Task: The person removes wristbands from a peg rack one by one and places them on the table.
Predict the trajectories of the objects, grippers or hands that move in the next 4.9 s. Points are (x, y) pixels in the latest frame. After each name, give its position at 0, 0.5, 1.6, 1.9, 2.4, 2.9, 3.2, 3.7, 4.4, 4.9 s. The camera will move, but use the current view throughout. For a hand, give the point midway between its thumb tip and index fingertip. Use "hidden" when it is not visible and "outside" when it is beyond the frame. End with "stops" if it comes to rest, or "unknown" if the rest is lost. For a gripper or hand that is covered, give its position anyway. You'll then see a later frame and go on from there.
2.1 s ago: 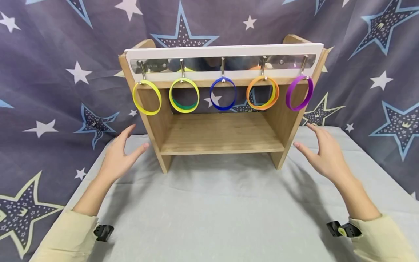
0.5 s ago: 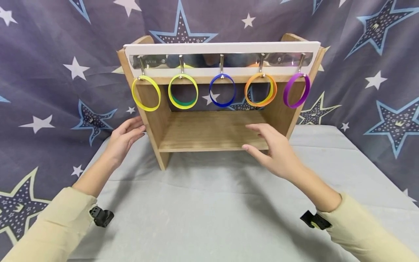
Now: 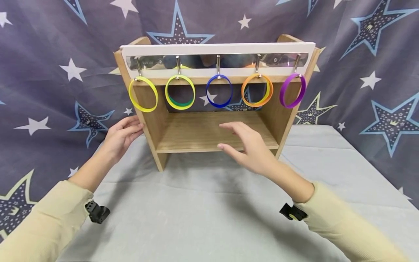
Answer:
yellow wristband: (143, 94) (143, 94) (143, 94) (143, 94) (143, 94) (143, 94) (143, 94) (136, 95) (130, 92) (130, 106)
right hand: (215, 136) (198, 133) (169, 121) (163, 112) (156, 104) (150, 102) (146, 101) (141, 100) (138, 93) (140, 104)

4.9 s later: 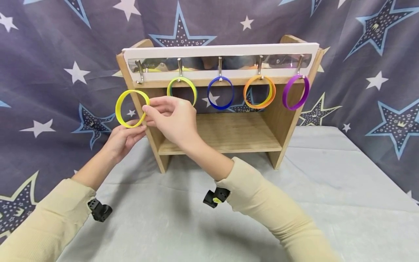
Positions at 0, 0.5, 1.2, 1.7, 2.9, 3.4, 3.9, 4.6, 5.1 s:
yellow wristband: (132, 108) (138, 124) (147, 148) (148, 166) (149, 192) (151, 191) (148, 195) (149, 198) (148, 199)
right hand: (142, 106) (148, 120) (156, 142) (155, 160) (155, 187) (156, 189) (153, 193) stops

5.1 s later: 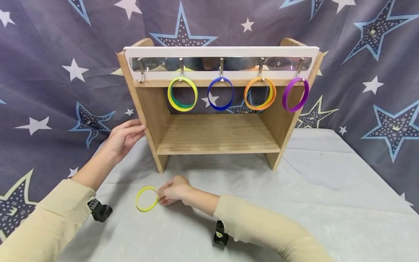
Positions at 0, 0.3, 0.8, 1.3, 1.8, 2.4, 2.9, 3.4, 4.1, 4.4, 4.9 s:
yellow wristband: (183, 94) (183, 94) (183, 94) (183, 94) (183, 94) (183, 94) (183, 94) (183, 94) (179, 94) (176, 93) (173, 98)
right hand: (154, 194) (156, 193) (163, 190) (170, 179) (177, 161) (185, 141) (189, 123) (190, 111) (186, 102) (184, 99) (183, 98)

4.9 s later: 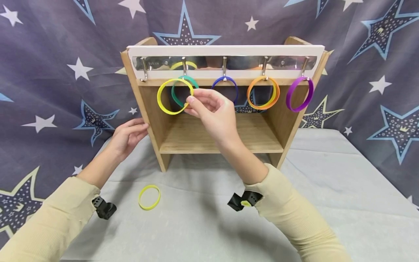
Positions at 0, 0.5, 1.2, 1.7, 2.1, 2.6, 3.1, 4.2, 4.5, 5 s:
yellow wristband: (175, 97) (172, 115) (170, 137) (169, 152) (169, 166) (169, 180) (175, 192) (175, 196) stops
right hand: (185, 97) (181, 111) (177, 131) (175, 144) (174, 157) (174, 171) (178, 183) (177, 186) (179, 184) (185, 178)

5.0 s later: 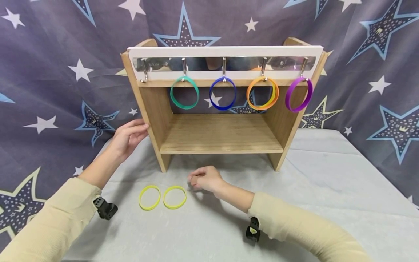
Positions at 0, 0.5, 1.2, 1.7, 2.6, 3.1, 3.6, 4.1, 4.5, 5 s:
right hand: (185, 178) (188, 166) (192, 146) (196, 129) (199, 106) (195, 99) (192, 99) (187, 97) (186, 95) (186, 89)

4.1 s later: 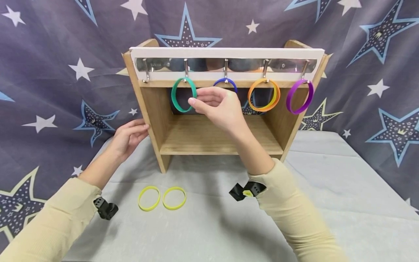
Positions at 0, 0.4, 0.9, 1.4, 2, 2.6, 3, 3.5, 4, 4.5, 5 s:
teal green wristband: (184, 95) (183, 95) (180, 90) (179, 100) (191, 123) (196, 138) (196, 150) (198, 169) (200, 185) (199, 194) (199, 197)
right hand: (189, 98) (188, 95) (188, 89) (190, 94) (199, 117) (203, 132) (203, 144) (202, 161) (202, 176) (200, 186) (200, 187)

